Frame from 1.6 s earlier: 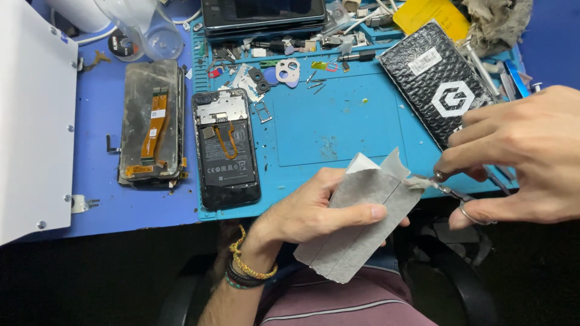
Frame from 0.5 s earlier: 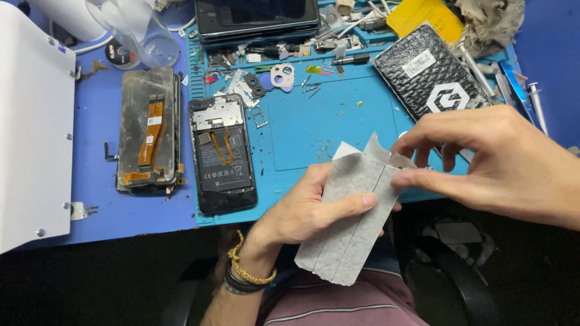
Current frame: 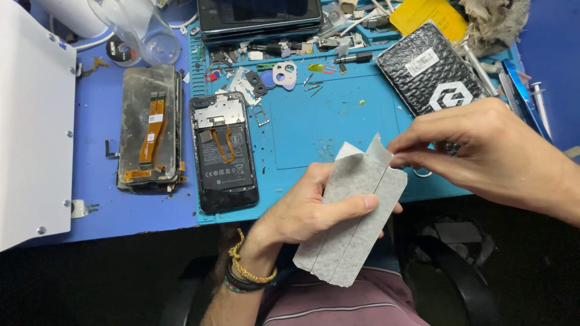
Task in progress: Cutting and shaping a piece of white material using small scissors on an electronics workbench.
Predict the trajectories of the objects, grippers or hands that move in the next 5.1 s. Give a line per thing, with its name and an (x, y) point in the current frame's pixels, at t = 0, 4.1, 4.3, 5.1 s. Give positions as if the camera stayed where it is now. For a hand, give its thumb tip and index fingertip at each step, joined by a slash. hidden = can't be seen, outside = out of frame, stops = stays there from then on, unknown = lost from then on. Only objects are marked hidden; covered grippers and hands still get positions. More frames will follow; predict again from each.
white tape-covered panel: (352, 215) (354, 213) (353, 212) (357, 200)
left hand: (377, 201)/(393, 185) (378, 191)/(392, 185) (377, 190)/(390, 184) (367, 171)/(391, 156)

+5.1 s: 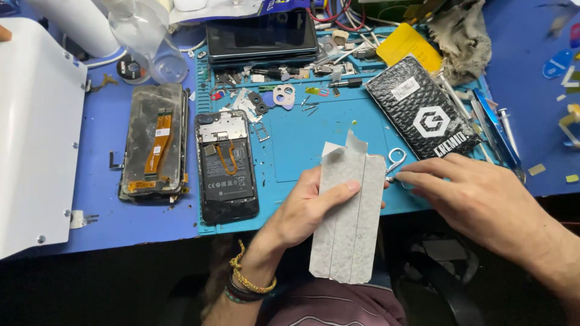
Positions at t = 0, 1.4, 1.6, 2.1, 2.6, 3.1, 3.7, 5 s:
small metal scissors: (392, 172) (422, 189) (424, 190) (423, 186) (415, 180) (414, 172) (419, 176) (409, 184)
left hand: (357, 186)/(378, 173) (363, 188)/(378, 173) (364, 188)/(378, 176) (365, 189)/(375, 186) (365, 185)/(370, 185) (363, 182)/(370, 180) (363, 178)/(369, 180) (367, 186)/(365, 198)
right hand: (433, 193)/(399, 175) (425, 221)/(420, 189) (426, 221)/(423, 189) (423, 213)/(425, 185) (419, 202)/(420, 168) (417, 185)/(410, 155) (420, 197)/(430, 173) (407, 205)/(422, 172)

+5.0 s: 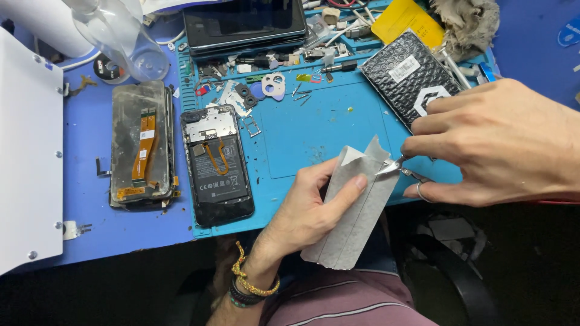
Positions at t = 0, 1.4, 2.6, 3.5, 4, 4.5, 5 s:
small metal scissors: (410, 173) (408, 172) (402, 169) (401, 167) (405, 170) (439, 176) (418, 179)
left hand: (364, 178)/(363, 191) (361, 178)/(367, 182) (362, 178)/(370, 181) (361, 177)/(367, 180) (364, 178)/(369, 184) (362, 177)/(364, 185) (366, 182)/(360, 194)
right hand: (409, 194)/(424, 157) (407, 198)/(425, 165) (401, 197)/(409, 158) (403, 197)/(408, 160) (404, 199)/(405, 160) (432, 205)/(449, 174) (416, 211)/(451, 174)

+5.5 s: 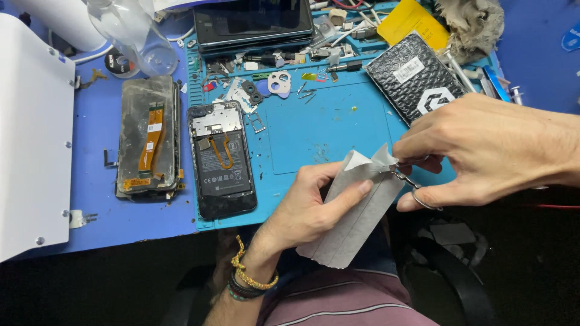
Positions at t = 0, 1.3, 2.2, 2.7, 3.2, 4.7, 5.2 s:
small metal scissors: (408, 179) (428, 194) (425, 179) (424, 182) (405, 179) (413, 179) (393, 171)
left hand: (369, 186)/(370, 194) (364, 179)/(363, 192) (369, 183)/(363, 195) (370, 189)/(354, 203) (370, 189)/(358, 203) (370, 184)/(360, 200) (369, 183)/(357, 199)
right hand: (402, 207)/(427, 175) (427, 224)/(449, 196) (423, 211)/(456, 181) (423, 214)/(458, 184) (403, 207)/(415, 175) (412, 210)/(447, 180) (390, 198)/(417, 169)

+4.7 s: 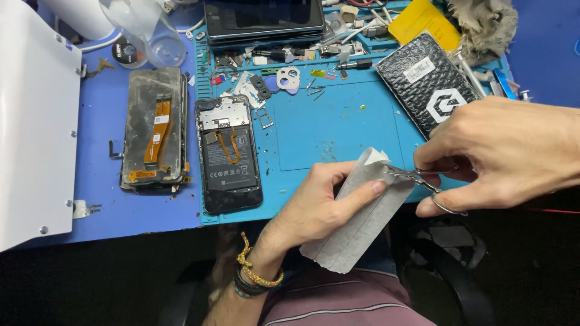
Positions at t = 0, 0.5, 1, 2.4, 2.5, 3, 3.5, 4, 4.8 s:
small metal scissors: (423, 180) (403, 171) (405, 173) (412, 157) (422, 163) (413, 175) (401, 172) (401, 172) (433, 183)
left hand: (381, 184)/(370, 200) (380, 182)/(367, 198) (379, 186)/(367, 199) (381, 185)/(380, 195) (380, 183)/(380, 193) (380, 187)/(375, 199) (379, 185)/(373, 198) stops
right hand: (421, 211)/(458, 182) (400, 198)/(427, 170) (404, 200)/(425, 175) (411, 184)/(443, 159) (419, 194)/(451, 165) (409, 201)/(442, 175) (397, 198)/(423, 174) (397, 195)/(422, 182) (432, 213)/(456, 187)

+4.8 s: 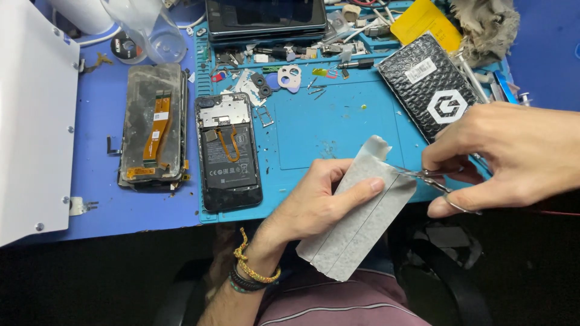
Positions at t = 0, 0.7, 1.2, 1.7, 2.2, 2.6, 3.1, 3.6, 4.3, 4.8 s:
white tape-covered panel: (356, 212) (358, 221) (357, 224) (359, 227) (359, 220) (388, 175) (323, 143) (320, 148) (326, 148) (329, 148)
small metal scissors: (435, 183) (422, 181) (420, 178) (438, 181) (426, 169) (490, 134) (412, 172) (411, 181) (406, 170) (404, 172)
left hand: (379, 185)/(371, 199) (390, 194)/(384, 205) (390, 196)/(375, 210) (391, 198)/(395, 207) (385, 183)/(393, 187) (291, 119)/(380, 127) (358, 150)/(363, 134) (358, 158)/(348, 144) (364, 162)/(358, 149) (366, 165)/(358, 152)
right hand: (433, 213)/(457, 187) (414, 205)/(445, 178) (410, 202)/(443, 179) (429, 208)/(460, 180) (413, 198)/(419, 191) (459, 158)/(455, 146) (379, 179)/(389, 175) (395, 197)/(401, 213) (391, 182)/(394, 189) (386, 189)/(395, 193)

